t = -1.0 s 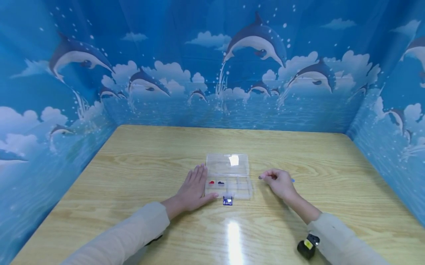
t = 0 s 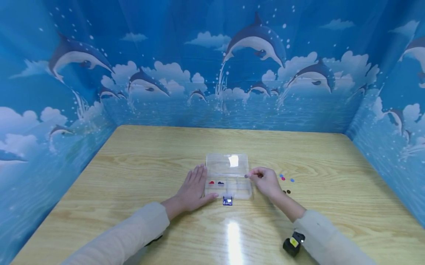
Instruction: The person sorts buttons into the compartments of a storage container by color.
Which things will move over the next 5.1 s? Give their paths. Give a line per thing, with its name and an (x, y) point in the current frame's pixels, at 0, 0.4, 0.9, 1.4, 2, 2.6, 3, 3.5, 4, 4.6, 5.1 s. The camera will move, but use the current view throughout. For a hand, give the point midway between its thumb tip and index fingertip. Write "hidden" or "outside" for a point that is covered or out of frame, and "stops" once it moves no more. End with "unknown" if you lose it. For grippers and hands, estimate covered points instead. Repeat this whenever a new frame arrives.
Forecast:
gray button: (246, 176) (240, 177) (234, 179) (232, 180) (232, 183) stops
right hand: (248, 176) (242, 177) (236, 178) (234, 180) (233, 181) (235, 177) (237, 178) (244, 178) (248, 178) (255, 178) (262, 178)

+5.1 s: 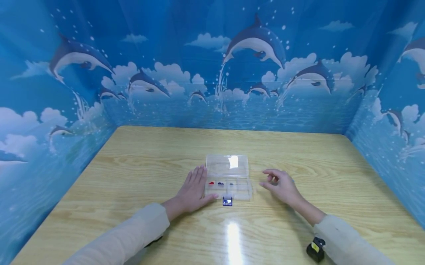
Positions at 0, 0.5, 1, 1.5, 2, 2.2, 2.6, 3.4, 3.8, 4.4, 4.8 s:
right hand: (262, 178) (267, 176) stops

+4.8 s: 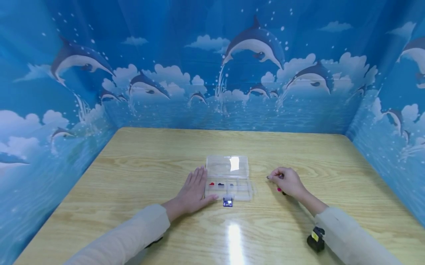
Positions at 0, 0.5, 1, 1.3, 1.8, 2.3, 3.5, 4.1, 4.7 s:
gray button: (268, 177) (268, 177) (267, 176) (265, 175) (262, 175) (257, 175) (243, 177) (237, 180) (236, 183)
right hand: (269, 178) (270, 177) (270, 176) (268, 176) (265, 175) (260, 176) (246, 177) (239, 181) (237, 184)

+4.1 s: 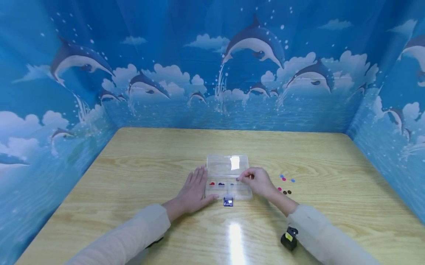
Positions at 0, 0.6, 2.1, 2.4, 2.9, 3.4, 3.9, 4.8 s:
right hand: (239, 180) (237, 184) (252, 178) (254, 179) (260, 180) (265, 180) (271, 180) (278, 187)

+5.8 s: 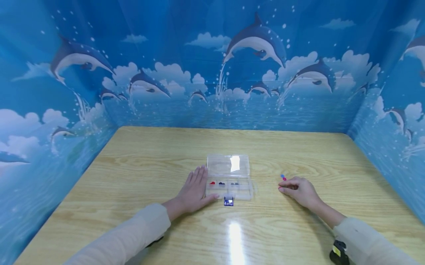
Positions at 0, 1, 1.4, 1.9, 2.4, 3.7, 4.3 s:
pink button: (280, 188) (281, 189) (282, 185) (281, 182) (276, 179) (263, 174) (257, 173)
right hand: (278, 188) (282, 189) (282, 185) (281, 182) (278, 178) (266, 173) (260, 173)

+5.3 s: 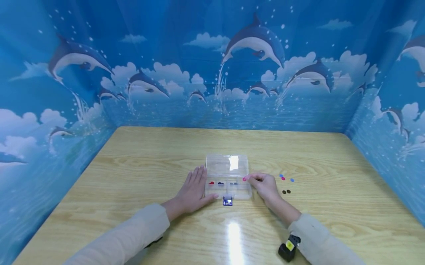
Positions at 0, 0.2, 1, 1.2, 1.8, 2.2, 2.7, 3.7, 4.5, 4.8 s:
pink button: (244, 179) (244, 180) (241, 187) stops
right hand: (246, 179) (246, 179) (247, 177) (249, 176) (257, 175) (260, 173) (266, 173) (279, 174) (284, 173) (285, 172)

